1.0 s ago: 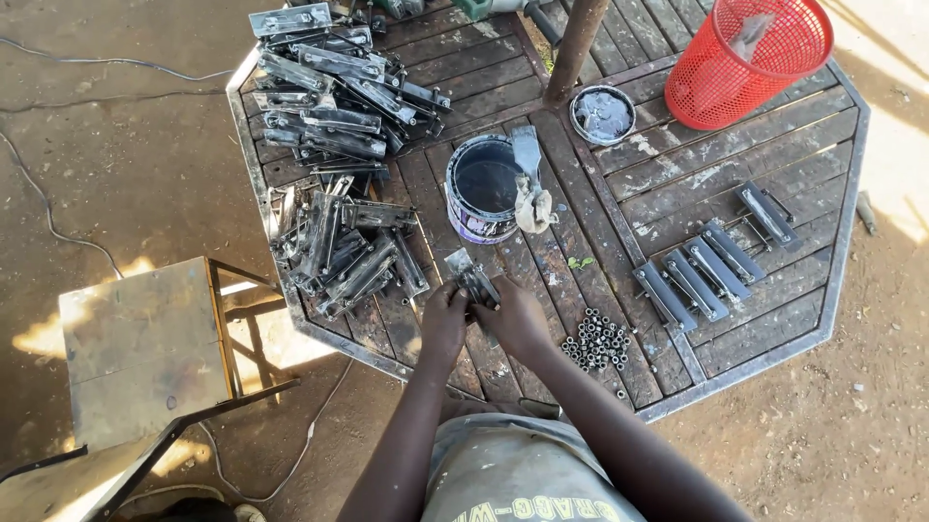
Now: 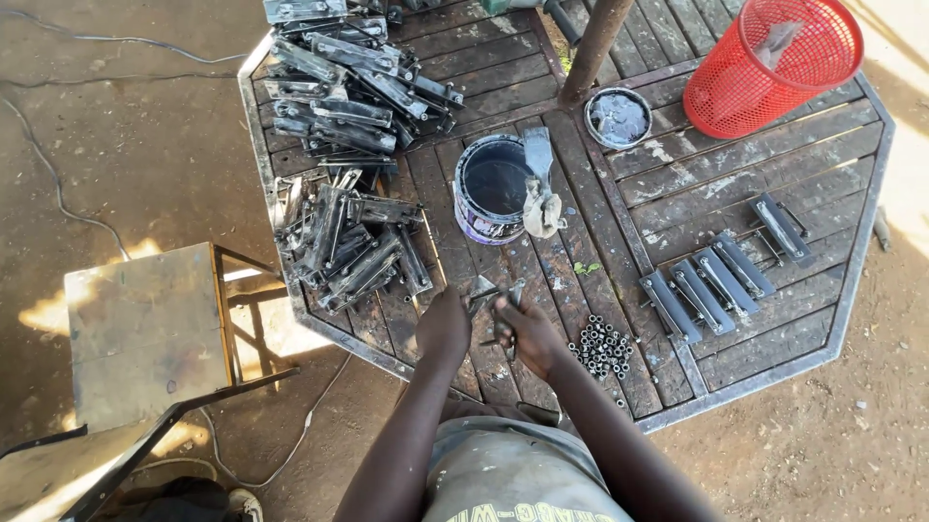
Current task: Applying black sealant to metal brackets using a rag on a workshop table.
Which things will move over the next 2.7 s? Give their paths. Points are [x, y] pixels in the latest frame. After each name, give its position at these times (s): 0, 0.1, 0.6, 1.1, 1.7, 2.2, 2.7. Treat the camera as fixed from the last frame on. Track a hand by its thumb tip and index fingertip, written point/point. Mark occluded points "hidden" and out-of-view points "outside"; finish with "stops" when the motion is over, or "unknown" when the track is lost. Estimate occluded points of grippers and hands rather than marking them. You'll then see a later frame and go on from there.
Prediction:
long metal bracket: [480, 296] [477, 305] [448, 314] [498, 296] [501, 285] [505, 290] [453, 273]
left hand: [464, 301]/[458, 307] [452, 313]/[449, 317] [448, 301]/[447, 299] [470, 300]/[476, 309] [463, 306]/[465, 326] [492, 321]/[487, 334] [446, 308]/[443, 322]
right hand: [499, 304]/[499, 307] [479, 319]/[497, 339] [496, 298]/[513, 267] [531, 261]/[531, 256] [530, 284]/[536, 264] [529, 264]/[526, 250] [527, 198]/[563, 184]

